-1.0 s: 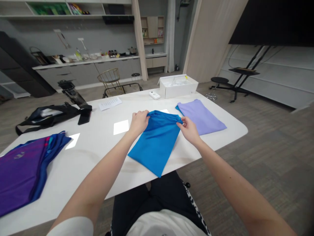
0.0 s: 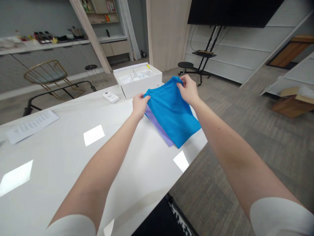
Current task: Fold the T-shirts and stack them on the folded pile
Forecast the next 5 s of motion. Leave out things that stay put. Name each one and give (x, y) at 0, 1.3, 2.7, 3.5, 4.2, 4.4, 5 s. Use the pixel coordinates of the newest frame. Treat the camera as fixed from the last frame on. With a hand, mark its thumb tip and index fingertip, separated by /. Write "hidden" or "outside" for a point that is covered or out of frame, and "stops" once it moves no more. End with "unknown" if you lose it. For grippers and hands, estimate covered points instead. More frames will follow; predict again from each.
bright blue folded T-shirt: (173, 111) (168, 116) (165, 119) (150, 128) stops
left hand: (149, 98)/(149, 97) (174, 138)/(173, 137) (150, 107)/(149, 104) (67, 165)/(75, 162) outside outside outside
right hand: (178, 83)/(178, 81) (193, 123)/(195, 125) (161, 98)/(161, 97) (92, 148)/(94, 148) outside outside outside

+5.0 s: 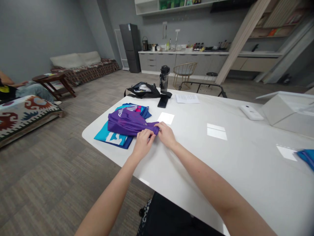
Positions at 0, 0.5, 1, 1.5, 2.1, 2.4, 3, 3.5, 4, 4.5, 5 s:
purple T-shirt with pink striped sleeve: (130, 123) (198, 144) (214, 147) (215, 152) (220, 162) (227, 170) (228, 170) (229, 167) (220, 166) (218, 153) (215, 155)
left hand: (154, 135)/(154, 137) (202, 145)/(203, 144) (202, 148)/(199, 144) (239, 184)/(238, 185) (201, 153)/(207, 151) (215, 157)/(216, 154) (193, 130)/(191, 130) (184, 130)/(179, 122) (185, 131)/(185, 129) (170, 127)/(167, 125) (196, 128)/(193, 127)
right hand: (159, 129)/(153, 127) (248, 147)/(241, 144) (252, 166)/(247, 164) (235, 158)/(233, 152) (235, 196)/(224, 191) (231, 157)/(228, 156) (223, 153)/(224, 156) (239, 149)/(239, 148) (225, 143)/(226, 145) (279, 167)/(288, 173) (225, 134)/(224, 131)

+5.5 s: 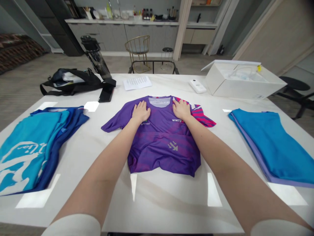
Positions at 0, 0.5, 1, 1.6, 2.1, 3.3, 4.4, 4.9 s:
purple T-shirt with pink striped sleeve: (162, 134) (161, 130) (160, 131) (163, 150) (167, 178) (167, 167) (165, 151) (166, 150)
left hand: (149, 108)/(146, 103) (153, 110)/(152, 106) (159, 140)/(157, 138) (150, 189)/(148, 184) (136, 228)/(135, 213) (136, 183)/(137, 179) (141, 103)/(138, 99) (123, 103)/(122, 101)
right hand: (173, 104)/(174, 100) (170, 109)/(171, 104) (177, 141)/(179, 137) (202, 199)/(198, 191) (218, 225)/(210, 207) (214, 179)/(213, 179) (184, 102)/(187, 100) (206, 105)/(206, 104)

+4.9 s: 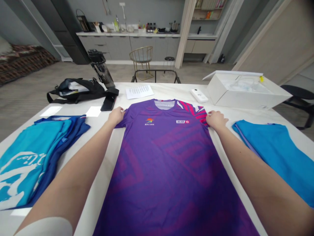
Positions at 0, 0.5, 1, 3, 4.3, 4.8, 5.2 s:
purple T-shirt with pink striped sleeve: (167, 163) (168, 163) (168, 163) (172, 159) (164, 152) (165, 154) (166, 157)
left hand: (125, 112)/(123, 110) (105, 118)/(103, 119) (138, 117)/(141, 115) (178, 124)/(182, 120) (152, 106)/(148, 102) (154, 108)/(154, 105) (165, 132)/(163, 123)
right hand: (208, 115)/(208, 114) (220, 120)/(219, 118) (215, 116)/(214, 113) (237, 116)/(235, 111) (173, 106)/(178, 101) (180, 104)/(181, 101) (178, 128)/(180, 120)

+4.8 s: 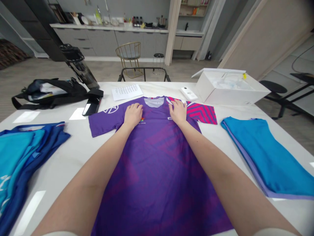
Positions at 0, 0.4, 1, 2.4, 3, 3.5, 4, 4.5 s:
purple T-shirt with pink striped sleeve: (157, 157) (158, 162) (162, 165) (163, 174) stops
left hand: (143, 110)/(143, 106) (155, 135)/(153, 125) (161, 177)/(158, 159) outside/(139, 220) outside/(135, 209) (151, 196)/(146, 172) (151, 197)/(146, 173) (149, 189)/(145, 166)
right hand: (170, 105)/(171, 101) (169, 129)/(171, 121) (172, 167)/(175, 150) outside/(194, 208) (202, 234)/(202, 199) (179, 201)/(179, 174) (178, 200)/(179, 174) (178, 194)/(178, 169)

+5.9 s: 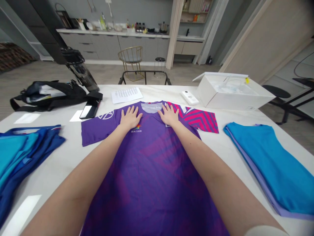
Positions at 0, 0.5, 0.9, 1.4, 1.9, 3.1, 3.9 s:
purple T-shirt with pink striped sleeve: (153, 164) (157, 161) (160, 156) (162, 155) (155, 171) (149, 161) (141, 158)
left hand: (142, 113)/(137, 107) (146, 109)/(145, 104) (171, 102)/(172, 101) (170, 100)/(171, 100) unknown
right hand: (158, 110)/(163, 105) (180, 108)/(179, 108) (216, 113)/(215, 113) (215, 111)/(215, 114) (153, 105)/(155, 109) (165, 97)/(164, 97) (170, 100)/(169, 99)

